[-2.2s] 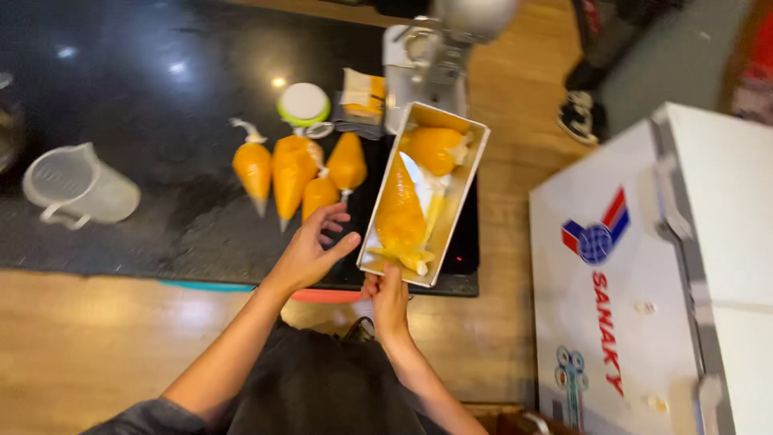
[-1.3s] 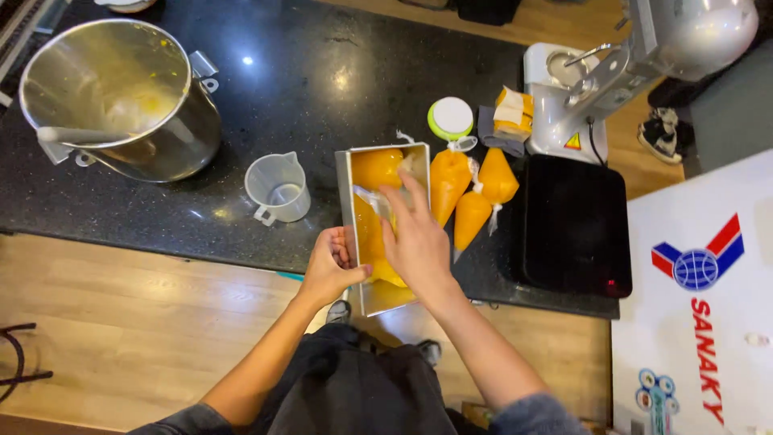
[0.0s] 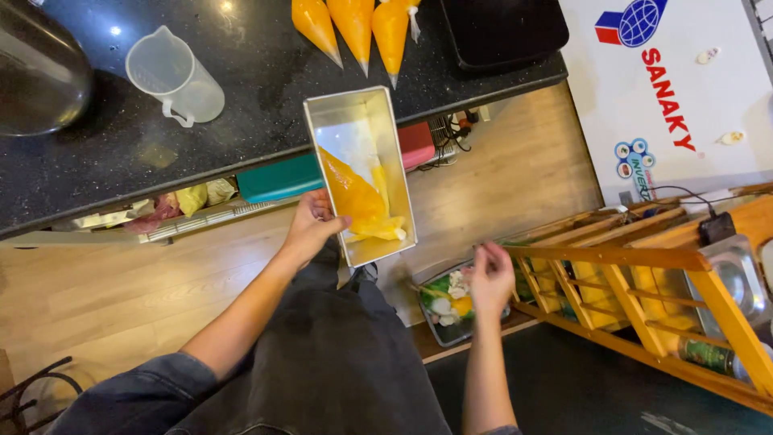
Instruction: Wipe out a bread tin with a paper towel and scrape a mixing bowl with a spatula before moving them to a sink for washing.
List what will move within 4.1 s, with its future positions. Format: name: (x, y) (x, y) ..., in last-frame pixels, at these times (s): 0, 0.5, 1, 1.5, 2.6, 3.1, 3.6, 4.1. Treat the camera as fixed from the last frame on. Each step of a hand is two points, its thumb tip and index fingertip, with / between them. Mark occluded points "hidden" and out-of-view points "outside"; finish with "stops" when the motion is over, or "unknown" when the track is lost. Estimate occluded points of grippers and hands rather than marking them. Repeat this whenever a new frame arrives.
metal bread tin: (360, 175) (391, 191) (369, 176) (377, 162) (342, 81) (277, 17) outside (282, 5)
long used orange piping bag: (355, 197) (373, 201) (371, 186) (522, 236) (453, 281) hidden hidden hidden
left hand: (346, 217)/(332, 195) (370, 236)/(346, 195) (368, 219)/(359, 204) (370, 203)/(360, 187) (332, 133)/(328, 112) (258, 61)/(264, 35) (281, 22)/(265, 10) (282, 35)/(265, 34)
right hand: (478, 251)/(486, 246) (369, 223)/(395, 165) (371, 199)/(391, 169) (519, 246)/(551, 229) (452, 121)/(449, 117) (376, 26)/(372, 27) outside outside

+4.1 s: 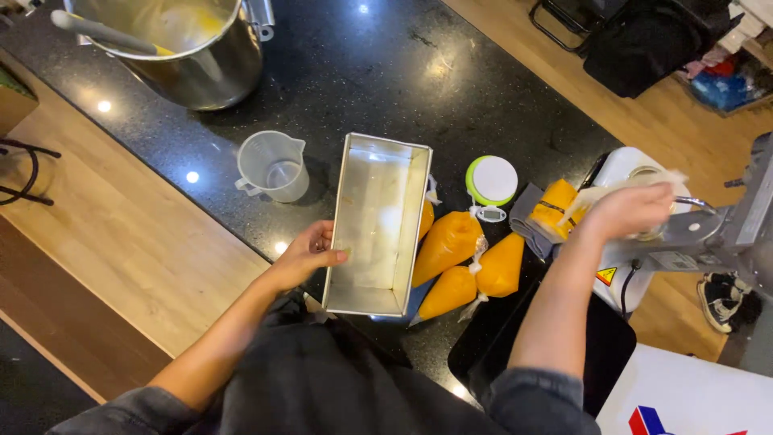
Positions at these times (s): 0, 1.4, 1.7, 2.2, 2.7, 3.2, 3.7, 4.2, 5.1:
metal bread tin: (378, 226) (313, 269) (319, 276) (303, 270) (277, 267) (243, 277) (243, 277) (243, 277) (277, 236)
white paper towel: (628, 187) (323, 275) (323, 276) (361, 234) (370, 223) (355, 212) (336, 224) (332, 241) (339, 230)
left hand: (344, 256)/(346, 229) (303, 263)/(310, 252) (305, 264)/(311, 254) (294, 249)/(300, 242) (279, 247)/(292, 245) (291, 232)/(295, 219) (305, 234)/(308, 211) (310, 260)/(320, 231) (258, 247)/(260, 234)
right hand: (663, 185)/(643, 185) (305, 297)/(308, 287) (309, 298)/(321, 298) (381, 227)/(372, 219) (400, 216)/(372, 200) (387, 216)/(363, 195) (359, 226)/(354, 214) (344, 229)/(332, 233) (308, 246)/(310, 224)

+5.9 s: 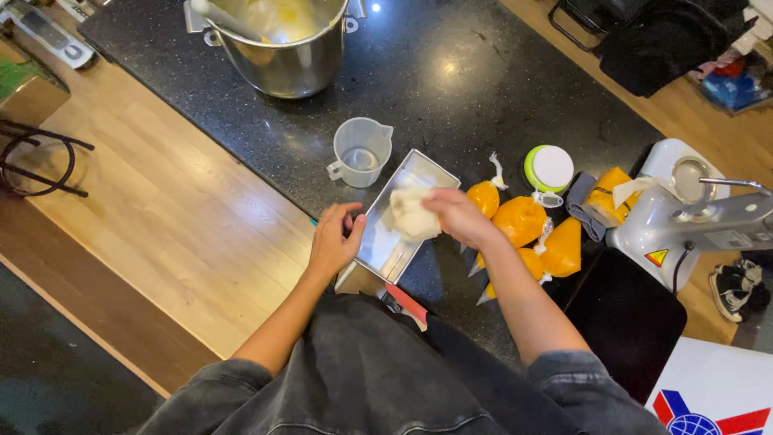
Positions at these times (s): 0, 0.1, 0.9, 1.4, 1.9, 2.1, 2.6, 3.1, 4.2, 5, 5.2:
white paper towel: (413, 214) (423, 204) (393, 201) (423, 187) hidden hidden hidden (427, 233) hidden hidden hidden
white paper towel: (629, 191) (629, 191) (629, 191) (629, 191) (629, 191) (629, 191) (629, 191) (629, 191) (629, 191) (661, 113) (421, 163)
left hand: (363, 220)/(360, 209) (364, 215)/(359, 200) (381, 209)/(390, 207) (362, 215)/(356, 206) (361, 213)/(360, 213) (362, 214)/(360, 213) (361, 218)/(359, 219) (377, 202)/(371, 191) (445, 195)/(444, 182) (330, 221)/(324, 218) (339, 212)/(332, 209)
right hand: (421, 210)/(412, 205) (442, 194)/(428, 185) (404, 217)/(400, 205) (407, 196)/(410, 181) (369, 247)/(373, 248) (364, 258)/(361, 254) (378, 272)/(383, 267) (437, 230)/(428, 219) (541, 324)/(545, 320) (632, 147)/(624, 143) (430, 197)/(423, 177)

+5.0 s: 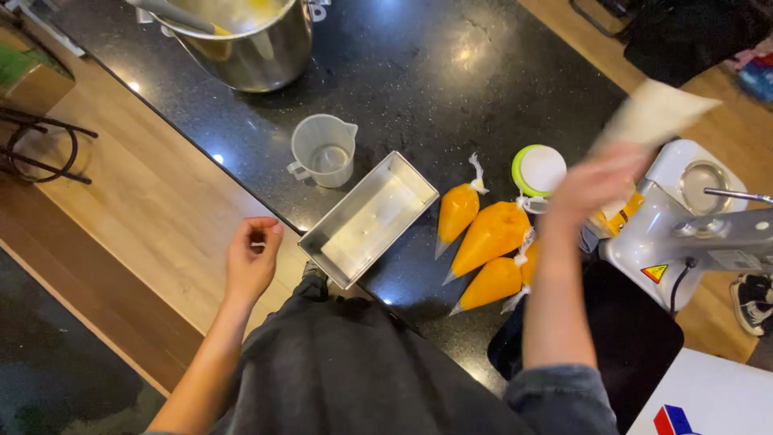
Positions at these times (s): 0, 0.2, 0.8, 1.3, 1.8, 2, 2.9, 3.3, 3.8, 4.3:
metal bread tin: (368, 220) (368, 220) (372, 226) (375, 227) (358, 234) (367, 228) (366, 224) (338, 222) (345, 209) (346, 202)
white paper towel: (652, 117) (387, 166) (367, 224) (365, 221) (359, 199) (362, 202) (364, 229) (370, 217) (333, 229) (339, 229)
left hand: (278, 229)/(274, 225) (292, 218)/(288, 214) (307, 229)/(316, 216) (312, 229)/(312, 214) (335, 305)/(286, 220) (342, 306)/(291, 222) (339, 282)/(294, 223) (321, 280)/(270, 224) (334, 273)/(286, 219) (336, 272)/(292, 217)
right hand: (617, 155)/(610, 150) (396, 203)/(391, 181) (356, 246)/(358, 243) (389, 209)/(387, 210) (395, 211)/(394, 197) (387, 212)/(384, 210) (399, 221)/(394, 216) (391, 226)/(387, 223) (363, 255)/(368, 220) (428, 211)/(467, 182)

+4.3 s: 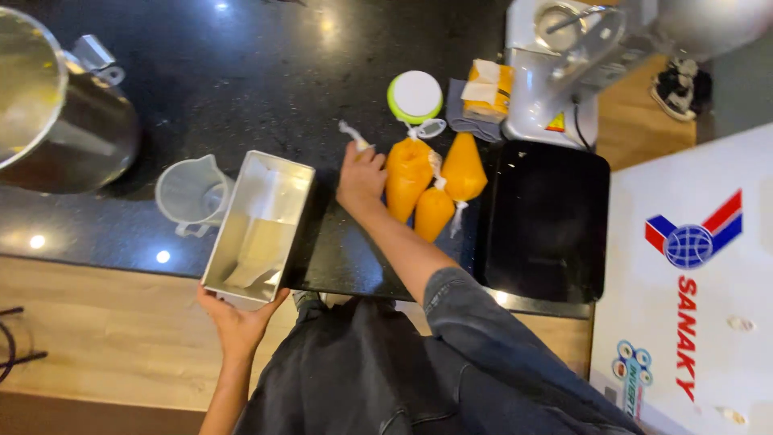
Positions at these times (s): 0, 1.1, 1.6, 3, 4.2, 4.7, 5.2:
metal bread tin: (258, 226) (225, 276) (19, 402) outside outside outside outside
small knotted orange piping bag: (365, 172) (410, 213) stops
white paper towel: (261, 254) (202, 310) outside outside outside outside outside
steel mixing bowl: (54, 103) (54, 103) (54, 103) (54, 103) (52, 104) (3, 133) outside
yellow spatula with grey handle: outside outside outside outside (46, 155) outside outside
clear plastic measuring cup: (193, 195) (193, 195) (193, 195) (145, 186) outside outside outside
left hand: (285, 292)/(212, 270) (250, 351)/(164, 337) (126, 426)/outside (18, 411)/outside outside outside outside
right hand: (343, 187)/(358, 141) (338, 223)/(338, 198) (212, 264)/(208, 235) (176, 207)/(177, 203) (97, 19)/(101, 36) (60, 129)/(106, 113) (32, 175)/(64, 167)

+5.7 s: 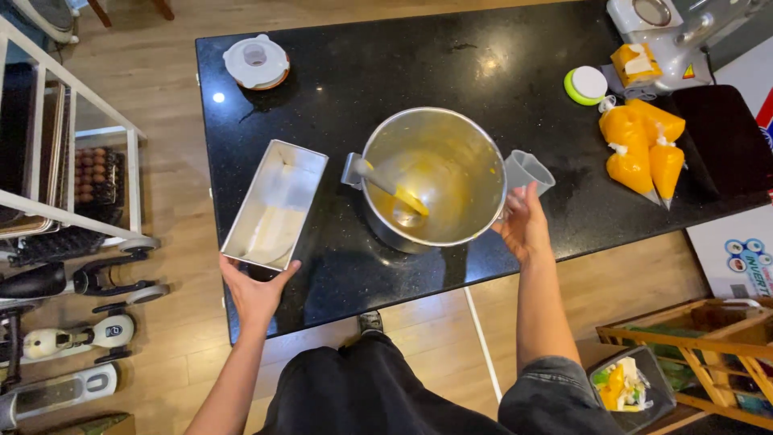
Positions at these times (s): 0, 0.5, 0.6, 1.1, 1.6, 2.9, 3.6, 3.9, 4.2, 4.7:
steel mixing bowl: (432, 179) (433, 175) (433, 175) (433, 175) (433, 175) (451, 193) (463, 223) (462, 228) (463, 230) (472, 231)
yellow spatula with grey handle: (390, 187) (385, 190) (385, 190) (391, 186) (442, 171) (468, 189) (458, 217) (449, 226) (436, 244) (501, 200)
clear plastic measuring cup: (525, 175) (519, 145) (523, 149) (532, 158) stops
left hand: (298, 264)/(226, 246) (303, 294)/(270, 292) (314, 284)/(295, 279) (385, 170)/(377, 156) (483, 170)/(454, 170) (383, 145)/(391, 145) (415, 163)/(422, 167) (414, 168)/(420, 172) (418, 169)/(423, 172) (450, 162)/(452, 166)
right hand: (535, 184)/(509, 187) (522, 174)/(500, 184) (529, 173)/(508, 186) (554, 178)/(567, 182) (479, 145)/(465, 190) (511, 200)/(525, 189) (494, 235)/(503, 224) (483, 243)/(491, 234) (469, 257)/(481, 266) (530, 231)/(530, 216)

